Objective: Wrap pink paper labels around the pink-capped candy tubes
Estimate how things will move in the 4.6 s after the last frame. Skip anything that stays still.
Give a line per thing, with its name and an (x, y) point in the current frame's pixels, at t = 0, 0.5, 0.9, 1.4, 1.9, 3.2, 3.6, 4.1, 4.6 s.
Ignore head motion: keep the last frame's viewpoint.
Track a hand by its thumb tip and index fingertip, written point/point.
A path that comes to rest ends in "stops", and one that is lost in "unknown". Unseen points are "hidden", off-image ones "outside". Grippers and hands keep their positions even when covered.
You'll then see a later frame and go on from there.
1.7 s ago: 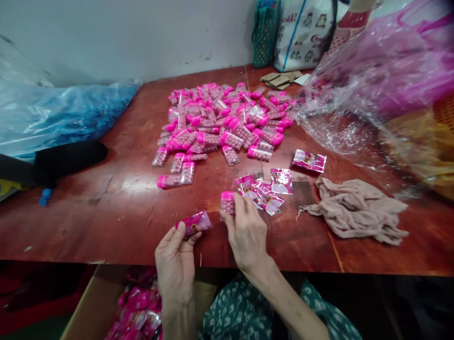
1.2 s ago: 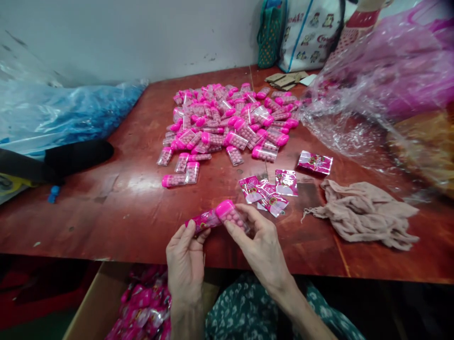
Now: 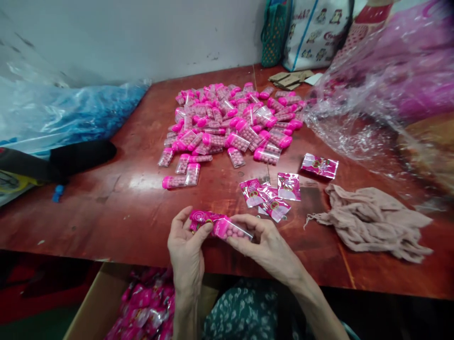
pink printed label sleeve: (204, 220) (203, 211) (205, 209) (206, 207) (209, 207) (214, 206) (204, 202) (212, 206) (212, 206)
pink-capped clear candy tube: (233, 231) (229, 227) (228, 227) (229, 226) (223, 232) (216, 237) (217, 229) (228, 227) (227, 227)
left hand: (211, 222)/(194, 209) (206, 220)/(210, 218) (215, 219)/(218, 218) (216, 217)/(226, 214) (220, 219)/(233, 213) (214, 222)/(220, 223) (207, 216)/(216, 209) (219, 221)/(228, 211) (217, 221)/(228, 212)
right hand: (229, 237)/(224, 226) (224, 236)/(221, 230) (227, 238)/(224, 244) (228, 236)/(224, 240) (219, 240)/(214, 239) (213, 250)/(216, 215) (214, 239)/(218, 232) (229, 233)/(223, 235) (225, 235)/(220, 232)

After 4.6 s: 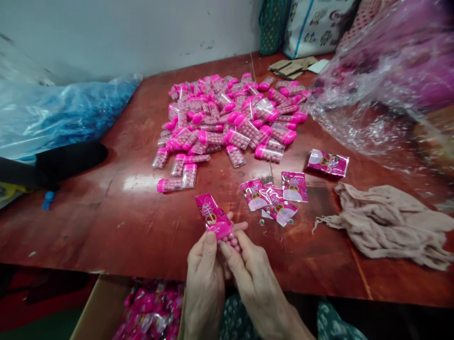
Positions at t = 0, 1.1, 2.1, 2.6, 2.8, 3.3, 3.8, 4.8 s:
pink printed label sleeve: (211, 213) (244, 202) (244, 199) (230, 192) (209, 207) (204, 206) (206, 209) (221, 200)
pink-capped clear candy tube: (228, 238) (239, 235) (243, 237) (241, 223) (232, 224) (233, 229) (234, 235) (237, 230)
left hand: (217, 231)/(229, 219) (241, 234)/(243, 230) (241, 229)/(241, 229) (232, 223)/(239, 223) (226, 228)/(222, 220) (215, 221)/(221, 224) (208, 225)/(226, 219) (220, 225)/(221, 218)
right hand: (227, 247)/(221, 242) (247, 223)/(242, 236) (248, 221)/(239, 236) (240, 233)/(237, 212) (241, 239)/(234, 215) (231, 238)/(226, 236) (234, 246)/(231, 235) (232, 232)/(227, 248)

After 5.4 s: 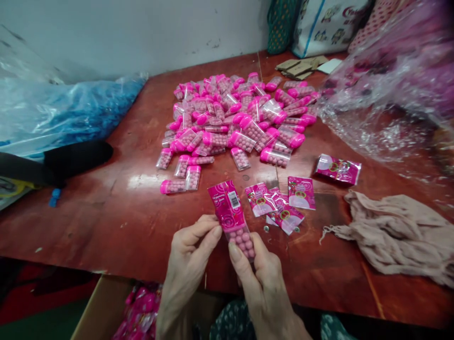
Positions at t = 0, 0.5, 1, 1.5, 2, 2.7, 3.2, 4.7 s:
pink printed label sleeve: (227, 205) (225, 206) (216, 215) (230, 219) (237, 212) (249, 188) (252, 164) (246, 171)
pink-capped clear candy tube: (240, 241) (239, 244) (234, 253) (231, 268) (239, 257) (250, 229) (254, 206) (250, 207)
left hand: (224, 229)/(231, 224) (228, 226)/(232, 220) (220, 235)/(234, 233) (229, 239)/(233, 251) (234, 230)/(240, 243) (243, 214)/(250, 214) (255, 196)/(257, 189) (244, 193)/(245, 192)
right hand: (233, 250)/(230, 255) (231, 253)/(232, 263) (228, 265)/(223, 257) (254, 255)/(238, 272) (258, 241)/(249, 260) (263, 219)/(247, 219) (272, 192)/(266, 210) (258, 195)/(250, 204)

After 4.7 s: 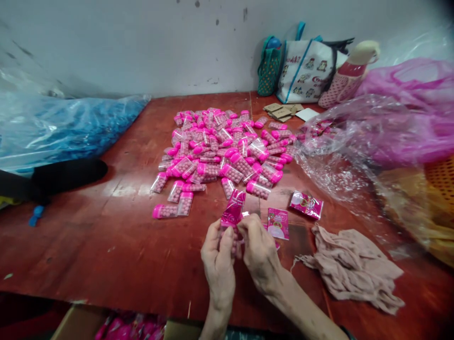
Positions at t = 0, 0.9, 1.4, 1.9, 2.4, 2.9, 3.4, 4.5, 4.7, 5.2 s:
pink printed label sleeve: (233, 209) (231, 205) (227, 204) (230, 203) (245, 209) (259, 214) (244, 204) (242, 208) (242, 208) (237, 214)
pink-capped clear candy tube: (234, 241) (230, 235) (226, 234) (231, 236) (239, 240) (249, 248) (242, 231) (243, 238) (244, 237) (245, 246)
left hand: (230, 229)/(231, 226) (231, 227)/(232, 224) (229, 227)/(230, 223) (227, 224)/(231, 231) (234, 228)/(240, 239) (249, 237)/(254, 240) (243, 229)/(243, 226) (230, 228)/(234, 223) (232, 226)/(235, 229) (232, 238)/(236, 241)
right hand: (241, 231)/(234, 238) (248, 226)/(238, 234) (244, 225)/(235, 237) (236, 212)/(227, 223) (240, 224)/(234, 226) (242, 221)/(236, 228) (245, 237)/(242, 222) (249, 235)/(239, 244) (249, 236)/(240, 246) (253, 242)/(246, 247)

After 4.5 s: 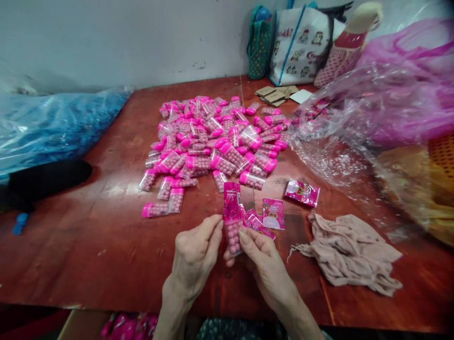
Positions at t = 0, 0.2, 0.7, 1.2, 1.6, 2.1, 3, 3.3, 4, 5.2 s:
pink printed label sleeve: (232, 202) (232, 202) (228, 209) (232, 215) (227, 214) (231, 210) (236, 210) (233, 213) (236, 209) (231, 211)
pink-capped clear candy tube: (234, 234) (234, 234) (237, 242) (241, 243) (236, 244) (240, 238) (242, 237) (240, 240) stops
left hand: (219, 225)/(225, 219) (222, 222)/(225, 225) (222, 235)/(228, 237) (224, 239)/(229, 243) (221, 239)/(226, 239) (222, 237)/(225, 223) (228, 229)/(232, 233) (225, 231)/(229, 235) (227, 228)/(236, 228) (224, 220)/(231, 217)
right hand: (240, 231)/(229, 241) (240, 232)/(231, 243) (245, 238)/(238, 243) (237, 241)/(233, 259) (235, 238)/(233, 253) (238, 235)/(236, 249) (237, 236)/(233, 246) (234, 240)/(230, 252) (237, 234)/(232, 246) (235, 233)/(233, 246)

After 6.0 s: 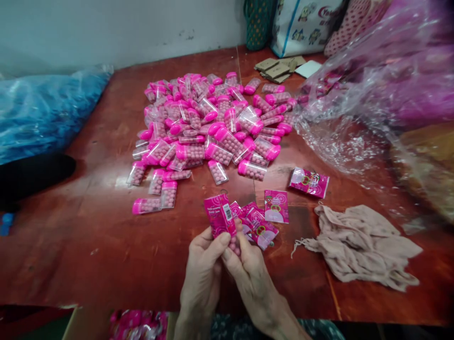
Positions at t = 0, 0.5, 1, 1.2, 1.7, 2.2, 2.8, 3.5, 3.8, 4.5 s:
pink printed label sleeve: (220, 215) (227, 215) (239, 216) (249, 211) (263, 223) (266, 218) (243, 207) (249, 206) (247, 202) (242, 205)
pink-capped clear candy tube: (232, 244) (229, 245) (235, 255) (241, 247) (245, 251) (265, 262) (240, 237) (247, 237) (248, 234) (242, 236)
left hand: (231, 234)/(232, 226) (230, 231)/(231, 223) (236, 242)/(239, 250) (244, 241)/(246, 246) (259, 250)/(256, 249) (261, 249)/(275, 259) (254, 236)/(236, 228) (257, 237)/(243, 229) (250, 234)/(246, 224) (245, 239)/(241, 225)
right hand: (223, 248)/(218, 246) (238, 232)/(234, 226) (238, 236)/(237, 256) (245, 231)/(241, 238) (243, 233)/(245, 248) (270, 216)/(248, 232) (258, 229)/(250, 218) (268, 240)/(255, 250) (265, 232)/(258, 245) (263, 239)/(253, 247)

